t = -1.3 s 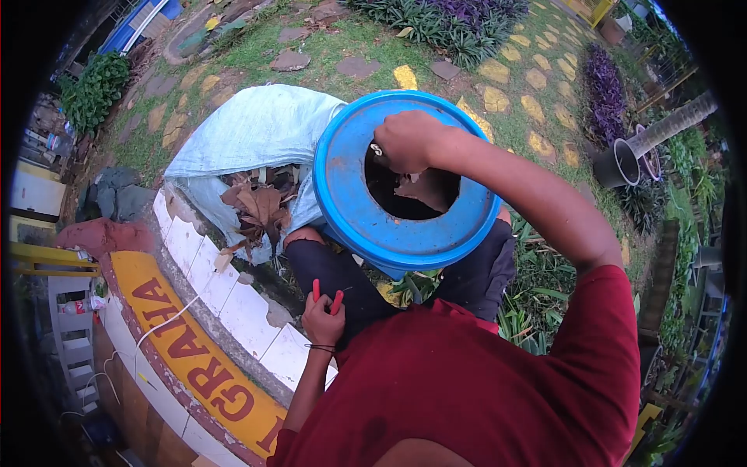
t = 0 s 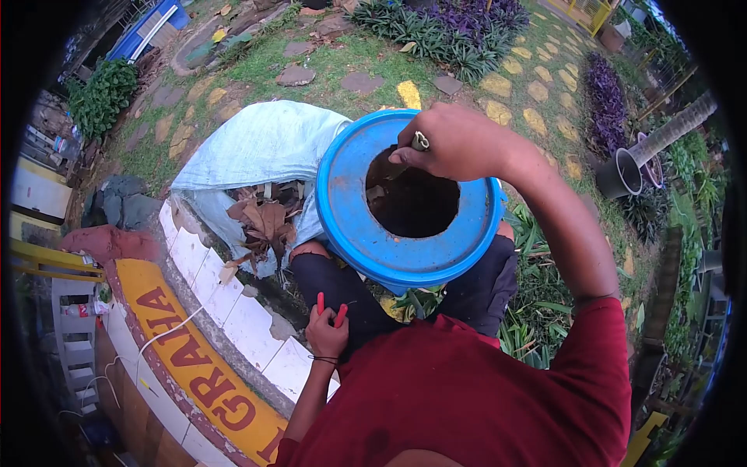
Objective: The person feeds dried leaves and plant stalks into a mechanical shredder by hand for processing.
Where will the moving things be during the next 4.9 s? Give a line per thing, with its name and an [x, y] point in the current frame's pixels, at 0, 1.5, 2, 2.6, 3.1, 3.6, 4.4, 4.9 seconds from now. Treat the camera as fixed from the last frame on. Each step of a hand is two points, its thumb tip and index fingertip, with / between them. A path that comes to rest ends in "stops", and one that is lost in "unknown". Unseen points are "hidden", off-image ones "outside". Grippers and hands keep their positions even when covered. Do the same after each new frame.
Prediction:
red-handled pruning shears: [330, 315] [265, 301] [404, 279] [485, 293] [561, 275] [561, 282] [579, 273] [604, 275]
green plant stalk: [411, 149] [469, 378] [520, 346] [511, 347] [528, 365] [522, 368] [524, 355] [539, 350]
bunch of dried brown leaves: [264, 221] [264, 221] [264, 221] [264, 221] [269, 222] [292, 205] [299, 38] [460, 173]
left hand: [343, 314]/[334, 323] [289, 339]/[325, 323] [445, 311]/[459, 304] [436, 385]/[460, 328] [256, 242]/[223, 230] [285, 228]/[260, 220] [308, 112]/[320, 76] [417, 210]/[412, 162]
right hand: [401, 156]/[410, 150] [633, 356]/[566, 350] [470, 288]/[491, 234] [489, 295]/[498, 277] [533, 307]/[538, 304] [529, 311]/[537, 309] [543, 293]/[545, 297] [570, 292]/[575, 287]

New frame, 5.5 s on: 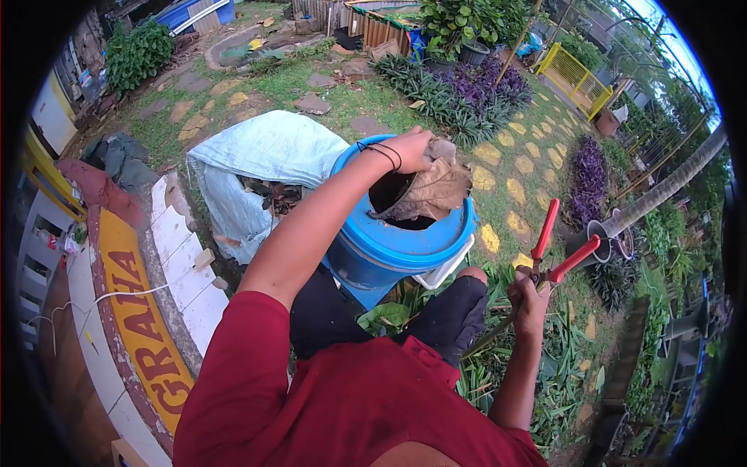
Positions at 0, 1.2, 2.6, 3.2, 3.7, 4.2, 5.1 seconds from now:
red-handled pruning shears: [551, 259] [555, 254] [488, 275] [479, 275] stops
green plant stalk: [496, 330] [498, 323] [480, 343] [470, 335] [471, 336] [470, 336] [470, 324]
left hand: [432, 169]/[430, 138] [435, 185]/[432, 165] [297, 281]/[307, 289] [298, 273]/[305, 292] [298, 273]/[305, 292] unknown
right hand: [519, 270]/[524, 280] [524, 267]/[525, 270] [478, 293]/[485, 301] [469, 289]/[474, 299] stops

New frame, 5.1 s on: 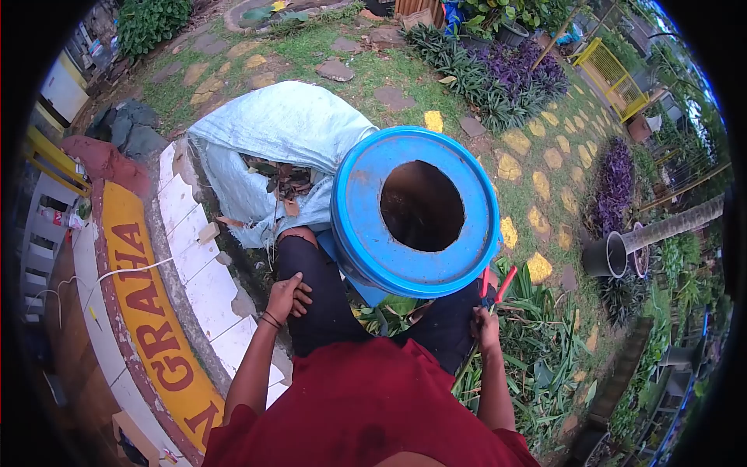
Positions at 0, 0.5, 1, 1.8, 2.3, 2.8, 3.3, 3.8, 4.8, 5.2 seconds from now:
red-handled pruning shears: [493, 292] [473, 320] [432, 346] [386, 337] [307, 289] [306, 296] [310, 293] stops
green plant stalk: [473, 351] [474, 348] [472, 387] [555, 353] [603, 255] [439, 182] [420, 190] [443, 179] [423, 183] [416, 196]
left hand: [298, 273]/[307, 291] [376, 338]/[400, 319] [447, 354]/[452, 326] [385, 321]/[392, 314] [311, 277]/[310, 268] [313, 288]/[312, 278] [321, 287]/[320, 276] stops
right hand: [477, 308]/[481, 317] [459, 346]/[470, 353] [434, 373]/[440, 369] [573, 324]/[563, 337] [716, 238]/[668, 237] [436, 149]/[458, 164] [403, 196]/[424, 197] [437, 163]/[456, 169] [412, 196]/[432, 191] [412, 213]/[428, 208]

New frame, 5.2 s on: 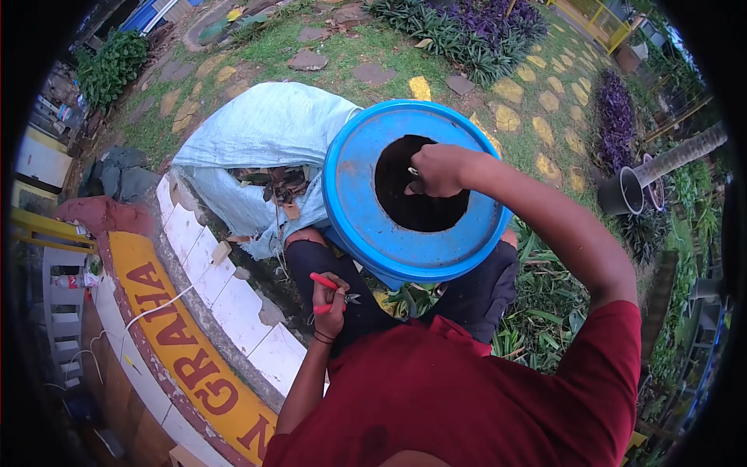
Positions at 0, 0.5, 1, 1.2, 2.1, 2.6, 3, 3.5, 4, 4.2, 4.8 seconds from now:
green plant stalk: [413, 173] [408, 181] [398, 175] [394, 160] [422, 140] [414, 151] [412, 195] [409, 195] [409, 177] [451, 139] [528, 188]
right hand: [413, 193]/[429, 183] [406, 193]/[422, 183] [401, 195]/[418, 184] [393, 177]/[409, 163] [407, 148]/[434, 145] [405, 156]/[425, 152] [417, 202]/[425, 191] [426, 201]/[429, 201] [427, 198]/[442, 195] [435, 151]/[461, 152] [591, 174]/[577, 205]

